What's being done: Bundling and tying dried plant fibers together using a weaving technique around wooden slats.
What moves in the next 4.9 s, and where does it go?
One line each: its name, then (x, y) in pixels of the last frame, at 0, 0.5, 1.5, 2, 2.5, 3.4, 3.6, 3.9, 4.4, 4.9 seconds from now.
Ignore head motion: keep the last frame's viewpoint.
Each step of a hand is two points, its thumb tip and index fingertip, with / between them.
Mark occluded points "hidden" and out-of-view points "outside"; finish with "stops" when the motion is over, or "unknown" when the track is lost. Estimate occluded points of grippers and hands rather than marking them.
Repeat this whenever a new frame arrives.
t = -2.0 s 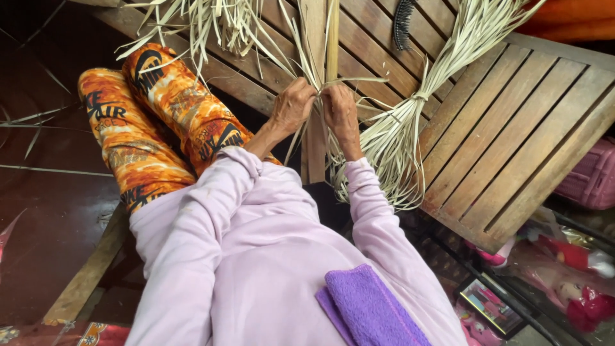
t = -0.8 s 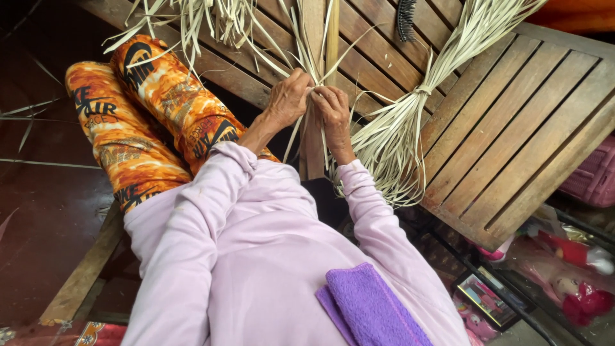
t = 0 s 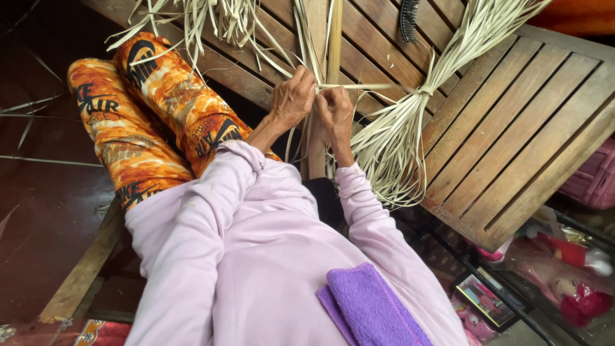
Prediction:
left hand: (314, 85)/(312, 85) (317, 89)/(314, 86) (315, 83)/(316, 86) (319, 88)/(318, 88) (323, 86)/(320, 86) (323, 90)/(319, 90) (318, 85)/(317, 88) (321, 83)/(317, 86) (325, 83)/(319, 85) (289, 37)/(275, 33)
right hand: (317, 94)/(320, 97) (317, 88)/(318, 91) (322, 76)/(329, 82) (326, 86)/(328, 87) (322, 93)/(322, 93) (335, 87)/(332, 92) (332, 83)/(333, 75) (325, 100)/(326, 99) (315, 100)/(317, 98) (313, 97)/(316, 100)

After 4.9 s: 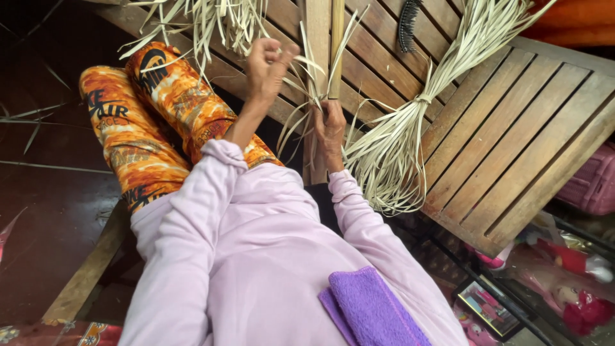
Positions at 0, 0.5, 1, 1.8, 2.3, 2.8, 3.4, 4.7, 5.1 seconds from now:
single dried fiber strip: hidden hidden hidden (182, 94) (220, 114) (285, 115) (284, 134) (474, 126) (417, 121)
left hand: (294, 47)/(280, 44) (188, 32)/(177, 25) (190, 36)/(192, 37) (180, 103)/(182, 105) (222, 126)/(221, 125) (244, 144)/(246, 141) (215, 124)/(217, 123) (191, 11)/(179, 4) (235, 30)/(219, 41)
right hand: (315, 104)/(319, 108) (310, 107)/(318, 110) (308, 112)/(316, 108) (320, 135)/(321, 135) (256, 153)/(254, 147) (244, 144)/(241, 146) (312, 136)/(301, 137) (483, 167)/(486, 161) (423, 125)/(424, 122)

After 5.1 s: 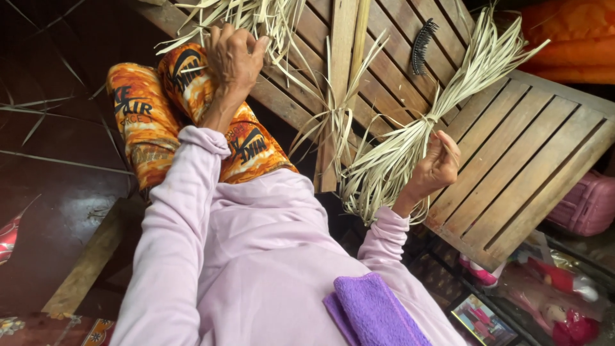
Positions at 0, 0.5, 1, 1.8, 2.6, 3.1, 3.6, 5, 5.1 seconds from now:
single dried fiber strip: (435, 133) (393, 122) (383, 129) (386, 137) (381, 123) (384, 125) (420, 108) (421, 103) (420, 103)
single dried fiber strip: hidden hidden hidden outside (240, 51) (250, 75) (235, 74) hidden hidden
left hand: (265, 38)/(250, 47) (265, 40)/(258, 40) (253, 34)/(256, 40) outside (230, 72)/(230, 74) (236, 118)/(235, 116) (223, 117)/(224, 117) outside outside
right hand: (440, 137)/(441, 134) (401, 131)/(403, 128) (389, 132)/(389, 131) (395, 139)/(393, 138) (380, 128)/(379, 126) (391, 127)/(391, 125) (412, 120)/(412, 114) (418, 109)/(421, 103) (417, 109)/(420, 104)

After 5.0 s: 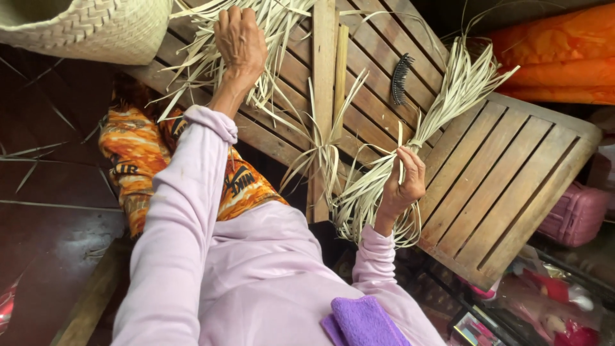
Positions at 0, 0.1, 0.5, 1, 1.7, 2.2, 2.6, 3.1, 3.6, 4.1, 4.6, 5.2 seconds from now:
single dried fiber strip: (400, 149) (399, 149) (394, 155) (353, 177) (324, 233) (343, 188) (344, 163) (342, 162) hidden hidden hidden hidden
long pale dried fiber strip: hidden hidden hidden (295, 107) (307, 195) (306, 167) (313, 148) (316, 149) (315, 171) (212, 207) (198, 209) (241, 176)
left hand: (253, 27)/(251, 22) (254, 26)/(252, 23) (248, 40)/(250, 42) (309, 153)/(306, 145) (315, 194)/(318, 210) (305, 167)/(307, 167) (307, 148)/(308, 149) (314, 150)/(310, 152) (309, 170)/(309, 169) (297, 188)/(297, 187) (296, 192)/(297, 192) (246, 177)/(246, 179)
right hand: (397, 154)/(399, 150) (396, 154)/(398, 150) (394, 156)/(396, 152) (353, 181)/(349, 176) (321, 208)/(323, 212) (346, 189)/(344, 188) (348, 168)/(345, 165) (346, 166)/(343, 162) (325, 173)/(323, 169) (309, 195)/(309, 197) (298, 193)/(299, 193) (309, 197)/(309, 197)

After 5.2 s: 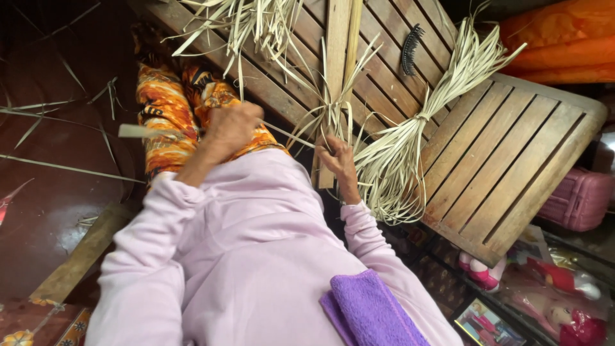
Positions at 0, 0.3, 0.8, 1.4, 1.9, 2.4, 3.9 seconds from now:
long pale dried fiber strip: (252, 120) (238, 118) (218, 67) (235, 110) (257, 105) (263, 106) (277, 120)
left hand: (257, 120)/(256, 124) (194, 100)/(193, 101) (169, 49)/(161, 51) (303, 101)/(307, 104) (330, 107)/(326, 104) (332, 104)/(329, 103) (331, 102)/(328, 104)
right hand: (317, 149)/(318, 150) (327, 154)/(331, 158) (332, 144)/(337, 151) (349, 137)/(342, 142) (350, 127)/(349, 126) (354, 104)/(352, 102) (357, 97)/(361, 102)

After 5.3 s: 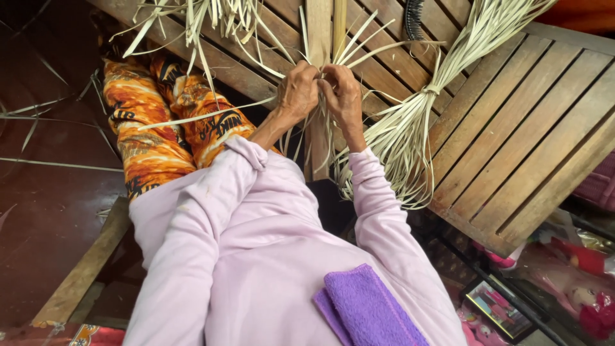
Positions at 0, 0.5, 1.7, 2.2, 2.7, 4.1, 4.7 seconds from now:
small woven bunch of dried fiber strips: (322, 77) (320, 83) (325, 84) (326, 83) (327, 79) (324, 89) (327, 85)
long pale dried fiber strip: (259, 103) (262, 108) (264, 104) (263, 105) (260, 103) (251, 107) (246, 108)
left hand: (318, 81)/(316, 79) (315, 82)/(315, 82) (322, 82)/(320, 81) (322, 90)/(319, 87) (323, 90)/(320, 87) (323, 81)/(317, 87) (329, 73)/(321, 77)
right hand: (322, 79)/(324, 74) (318, 92)/(315, 88) (320, 96)/(323, 98) (325, 85)/(324, 88) (327, 80)/(326, 72) (327, 97)/(327, 98) (313, 100)/(316, 98)

